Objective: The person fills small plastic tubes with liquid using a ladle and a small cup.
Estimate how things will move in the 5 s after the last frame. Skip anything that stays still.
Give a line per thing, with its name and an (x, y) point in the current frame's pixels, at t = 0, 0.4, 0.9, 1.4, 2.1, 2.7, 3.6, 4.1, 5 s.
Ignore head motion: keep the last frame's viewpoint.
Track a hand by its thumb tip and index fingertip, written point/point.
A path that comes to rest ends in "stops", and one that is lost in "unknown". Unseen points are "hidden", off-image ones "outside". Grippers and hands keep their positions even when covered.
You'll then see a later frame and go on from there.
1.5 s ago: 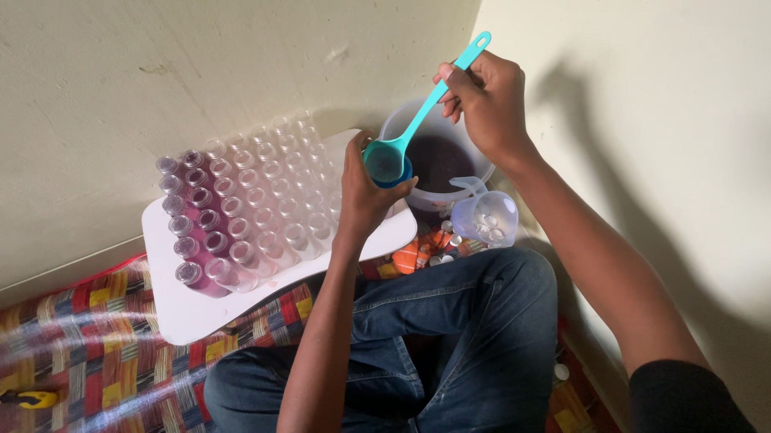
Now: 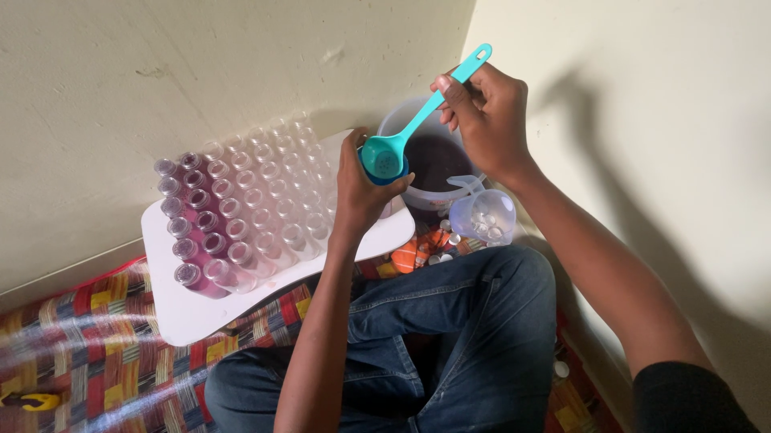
turquoise plastic ladle: (420, 117) (420, 117) (420, 116) (416, 119) (414, 124) (405, 153) (555, 177) (502, 217) (502, 223)
small blue funnel cup: (385, 170) (385, 170) (385, 168) (384, 168) (383, 167) (381, 164) (380, 157) (396, 149) (434, 168)
left hand: (411, 179)/(367, 132) (412, 178)/(368, 133) (410, 176)/(367, 130) (409, 175)/(365, 129) (409, 175)/(364, 126) (412, 177)/(361, 123) (413, 169)/(365, 122) (429, 155)/(383, 112) (457, 176)/(431, 153)
right hand: (443, 79)/(439, 90) (443, 78)/(441, 90) (444, 82)/(438, 91) (436, 93)/(433, 101) (429, 103)/(429, 109) (421, 151)/(408, 153) (611, 165)/(597, 171) (525, 208)/(524, 211) (526, 211)/(529, 205)

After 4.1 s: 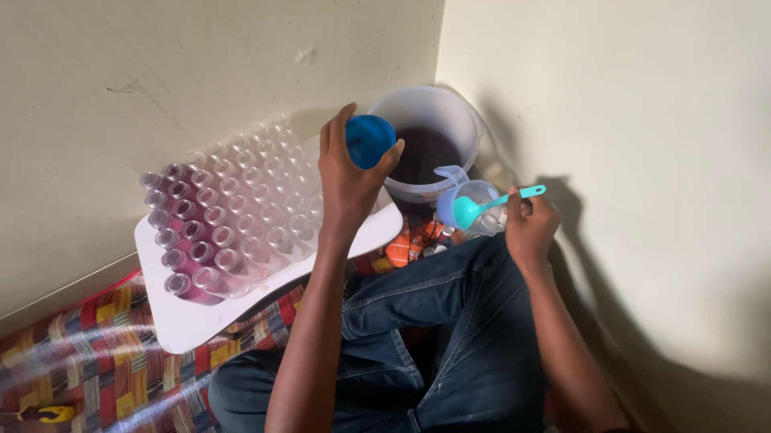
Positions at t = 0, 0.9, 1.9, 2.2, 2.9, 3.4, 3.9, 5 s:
turquoise plastic ladle: (494, 202) (495, 209) (498, 205) (502, 206) (510, 200) stops
small blue funnel cup: (369, 142) (419, 158) (415, 168) (414, 168) (404, 170) stops
small plastic tube of purple liquid: (368, 199) (368, 199) (368, 199) (368, 199) (368, 199) (366, 195) (368, 195) (274, 286)
small clear plastic tube: (217, 283) (217, 283) (217, 283) (217, 283) (217, 283) (217, 283) (217, 283) (201, 288)
left hand: (402, 146)/(352, 106) (441, 164)/(414, 143) (427, 172)/(403, 157) (429, 175)/(402, 154) (439, 187)/(430, 160) (366, 230)/(351, 197) (366, 227)/(346, 192) (211, 290)/(202, 279)
right hand: (512, 191)/(511, 195) (514, 195)/(517, 188) (502, 211)/(501, 205) (493, 206)/(490, 197) (456, 191)/(453, 181) (371, 201)/(371, 169) (359, 199)/(358, 179) (265, 290)/(260, 264)

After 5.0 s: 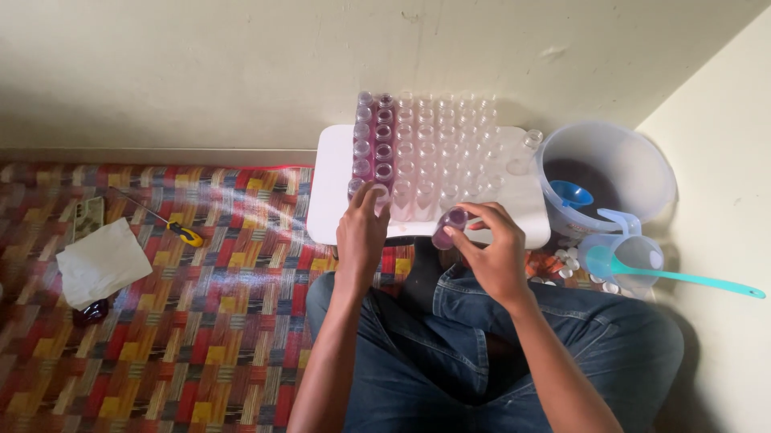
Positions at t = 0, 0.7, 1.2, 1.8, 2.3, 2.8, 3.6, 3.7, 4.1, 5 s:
small plastic tube of purple liquid: (449, 229) (388, 214) (381, 206) stops
small clear plastic tube: (378, 200) (345, 253) (348, 255) (356, 249) (365, 245) (486, 245) (536, 193) stops
left hand: (389, 205)/(387, 193) (357, 252)/(349, 248) (357, 255)/(349, 250) (365, 253)/(359, 244) (373, 244)/(363, 229) (498, 249)/(491, 228) (533, 229)/(527, 205) (525, 225)/(520, 198) (425, 118)/(426, 104) (389, 94)/(394, 82)
right hand: (447, 227)/(458, 204) (383, 215)/(387, 195) (374, 211)/(374, 189) (377, 204)/(378, 178) (391, 207)/(385, 184) (485, 263)/(501, 235) (521, 210)/(548, 188) (544, 213)/(573, 183) (470, 109)/(470, 95) (421, 95)/(421, 106)

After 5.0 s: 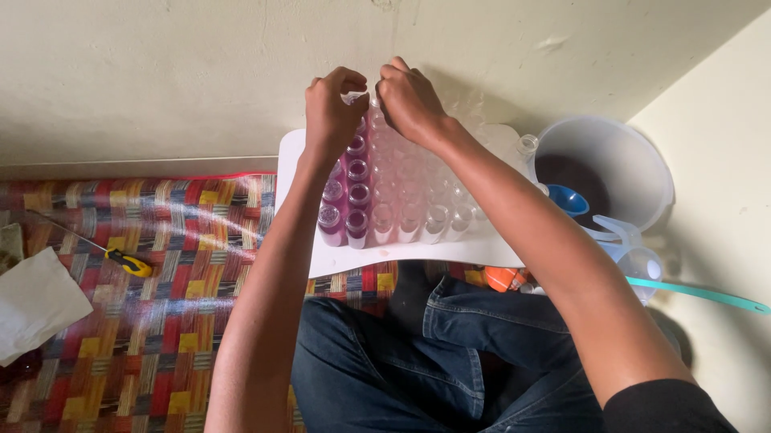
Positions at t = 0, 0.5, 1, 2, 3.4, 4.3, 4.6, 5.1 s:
turquoise plastic ladle: (669, 287) (669, 287) (669, 287) (669, 287) (653, 294) (674, 291) (682, 287) (697, 293)
small blue funnel cup: (566, 201) (566, 201) (566, 201) (566, 201) (566, 201) (570, 207) (586, 201) (635, 186)
small clear plastic tube: (378, 101) (459, 66) (576, 237) (542, 239) (563, 247) stops
left hand: (360, 99)/(365, 84) (474, 82)/(469, 36) (588, 246)/(592, 213) (560, 241)/(549, 218) (629, 231)/(621, 187) (566, 223)/(556, 197) (579, 218)/(578, 185) (643, 224)/(629, 156)
right hand: (398, 95)/(399, 110) (487, 60)/(492, 70) (600, 245)/(601, 241) (684, 317)/(689, 315) (691, 305)/(690, 300) (707, 294)/(700, 295) (717, 287)/(706, 297) (738, 300)/(733, 299)

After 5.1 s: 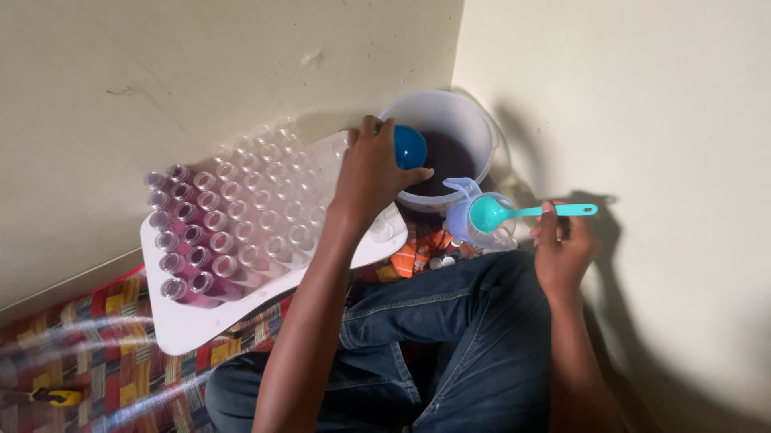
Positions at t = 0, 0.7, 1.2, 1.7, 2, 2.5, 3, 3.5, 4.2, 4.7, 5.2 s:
turquoise plastic ladle: (528, 212) (515, 224) (519, 189) (406, 168) (405, 169) (410, 164) (410, 161) (434, 147) (461, 118) (460, 105) (413, 145)
small blue funnel cup: (406, 148) (353, 209) (356, 206) (359, 199) (355, 202) (353, 204) (351, 207) (350, 212) (355, 213) (359, 212) (358, 220)
left hand: (426, 178)/(391, 124) (390, 228)/(353, 174) (397, 212)/(361, 179) (400, 213)/(359, 170) (400, 212)/(359, 172) (400, 215)/(360, 175) (401, 217)/(359, 177) (400, 216)/(358, 176) (399, 212)/(362, 175) (401, 212)/(364, 176) (400, 211)/(324, 153)
right hand: (548, 206)/(545, 207) (538, 218)/(537, 215) (552, 185)/(552, 186) (397, 165)/(409, 172) (404, 170)/(414, 177) (404, 167)/(415, 175) (399, 152)/(407, 168) (457, 112)/(448, 130) (502, 69)/(486, 93) (507, 39)/(490, 71) (440, 83)/(432, 117)

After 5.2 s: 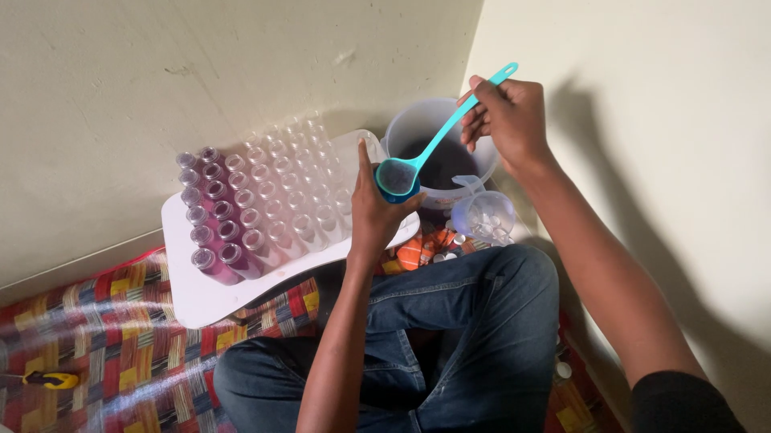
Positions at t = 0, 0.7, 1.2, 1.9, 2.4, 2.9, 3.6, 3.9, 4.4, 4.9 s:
turquoise plastic ladle: (442, 133) (423, 145) (414, 223) (474, 189) (444, 147) (415, 153) (416, 169) (419, 170) (429, 147) (453, 145)
left hand: (423, 195)/(358, 140) (427, 200)/(392, 159) (423, 200)/(387, 158) stops
right hand: (471, 80)/(461, 109) (414, 133)/(417, 154) (412, 246)/(407, 231) (496, 212)/(484, 196) (443, 136)/(442, 135) (409, 155)/(420, 164) (411, 177)/(417, 184) (413, 176)/(419, 182) (422, 134)/(428, 152) (461, 107)/(456, 129)

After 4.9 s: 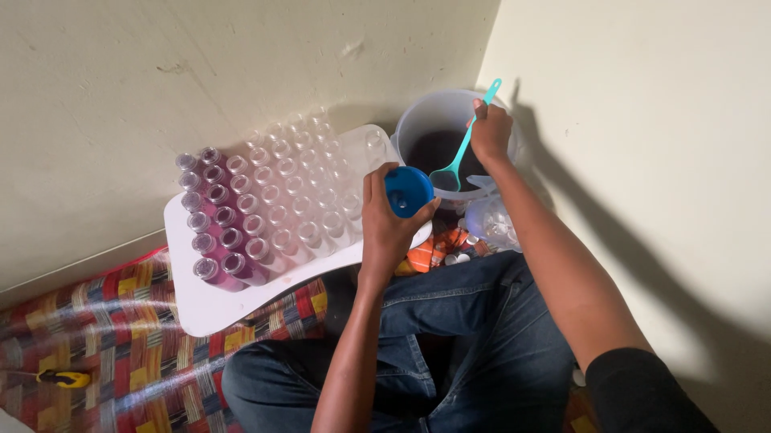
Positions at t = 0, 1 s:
turquoise plastic ladle: (466, 141) (466, 104)
right hand: (477, 100)/(470, 123) (489, 23)/(483, 65)

